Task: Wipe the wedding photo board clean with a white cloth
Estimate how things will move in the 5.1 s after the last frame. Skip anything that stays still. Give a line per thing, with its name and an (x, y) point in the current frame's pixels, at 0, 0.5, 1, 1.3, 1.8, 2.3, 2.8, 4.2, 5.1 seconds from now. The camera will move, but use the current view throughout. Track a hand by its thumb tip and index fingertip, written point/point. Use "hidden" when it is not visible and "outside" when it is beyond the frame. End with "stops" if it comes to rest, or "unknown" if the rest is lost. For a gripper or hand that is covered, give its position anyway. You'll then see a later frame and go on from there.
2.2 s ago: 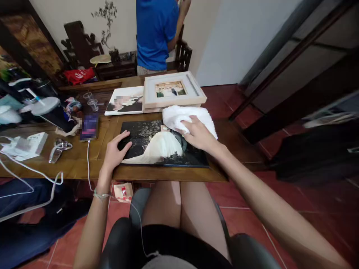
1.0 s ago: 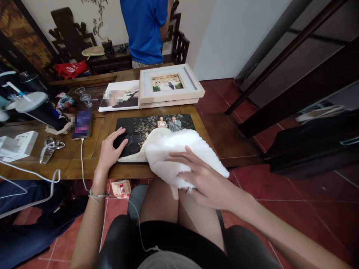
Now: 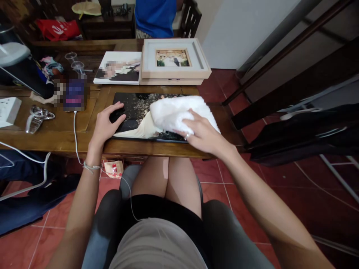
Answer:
white cloth: (183, 116) (185, 119) (187, 96) (188, 124) (186, 97) (182, 114) (189, 113) (182, 94) (136, 121)
left hand: (125, 116)/(125, 105) (125, 115)/(125, 104) (124, 116)/(125, 105) (125, 116)/(126, 105) (125, 116)/(126, 106) (126, 116)/(126, 106) (124, 115)/(126, 106) (125, 116)/(125, 106) (96, 104)/(114, 92)
right hand: (178, 131)/(180, 135) (179, 140)/(174, 141) (174, 103)/(172, 106) (182, 142)/(181, 147) (170, 109)/(172, 112) (179, 127)/(185, 132) (179, 128)/(181, 132) (161, 104)/(160, 104) (135, 146)/(124, 142)

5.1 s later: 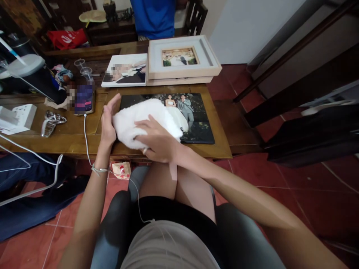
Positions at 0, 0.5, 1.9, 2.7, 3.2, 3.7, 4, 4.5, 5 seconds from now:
white cloth: (145, 123) (193, 105) (193, 96) (193, 101) (197, 139) (193, 97) (191, 143) (201, 94) (187, 119)
left hand: (106, 107)/(122, 95) (134, 117)/(136, 109) stops
right hand: (144, 147)/(133, 144) (177, 115)/(178, 119) (179, 108)/(181, 111) (182, 116)/(185, 120) (199, 167)/(195, 170) (178, 111)/(180, 114) (198, 170)/(189, 175) (185, 108)/(185, 110) (186, 139)/(193, 144)

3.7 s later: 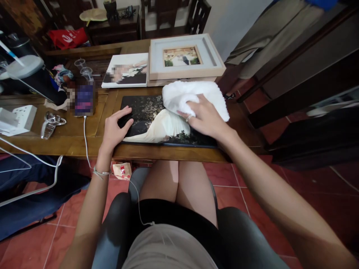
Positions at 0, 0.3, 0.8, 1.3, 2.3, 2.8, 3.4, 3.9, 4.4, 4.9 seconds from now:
white cloth: (195, 99) (193, 147) (203, 96) (189, 122) (195, 95) (192, 142) (174, 116) (195, 104) (179, 127) (149, 96)
right hand: (179, 113)/(181, 117) (200, 176)/(191, 181) (187, 110)/(187, 112) (187, 143)/(194, 149) (186, 104)/(190, 110) (191, 169)/(182, 170) (164, 139)/(156, 135) (177, 115)/(173, 114) (178, 146)/(172, 149) (133, 96)/(132, 95)

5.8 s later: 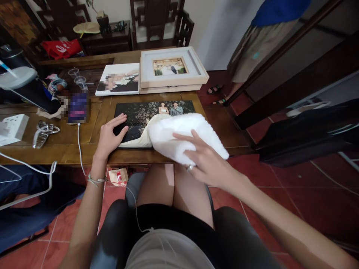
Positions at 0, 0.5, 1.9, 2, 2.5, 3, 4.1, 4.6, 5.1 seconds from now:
white cloth: (186, 137) (183, 117) (164, 106) (147, 117) (193, 118) (142, 102) (172, 105) (190, 121) (158, 126)
right hand: (188, 164)/(181, 166) (174, 140)/(167, 136) (150, 120)/(146, 115) (141, 138)/(132, 133) (185, 134)/(179, 135) (130, 112)/(126, 112) (156, 118)/(152, 115) (186, 136)/(188, 143) (151, 148)/(141, 146)

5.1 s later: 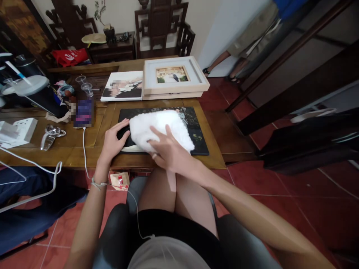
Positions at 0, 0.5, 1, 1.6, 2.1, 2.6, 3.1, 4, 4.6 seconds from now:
white cloth: (160, 131) (195, 112) (178, 143) (191, 123) (190, 115) (194, 135) (187, 107) (186, 107) (192, 118)
right hand: (153, 152)/(144, 149) (180, 120)/(178, 121) (175, 162)/(174, 170) (180, 138)/(177, 140) (180, 124)/(187, 131) (188, 155)/(187, 160) (173, 115)/(171, 117) (174, 119)/(170, 121) (184, 127)/(185, 133)

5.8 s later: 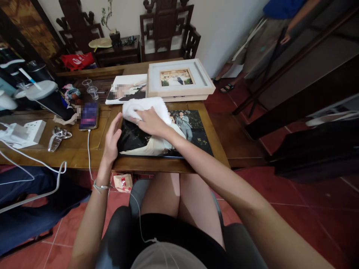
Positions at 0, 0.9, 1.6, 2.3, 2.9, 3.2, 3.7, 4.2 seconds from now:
white cloth: hidden (169, 138) (204, 140) (160, 113) (187, 147) (182, 109) (180, 131) (151, 132)
left hand: (121, 129)/(123, 114) (128, 129)/(132, 121) (134, 134)/(136, 127) (134, 134)/(136, 126) (134, 134)/(136, 126) (134, 134)/(136, 126) (134, 134)/(136, 126) (116, 126)/(121, 115)

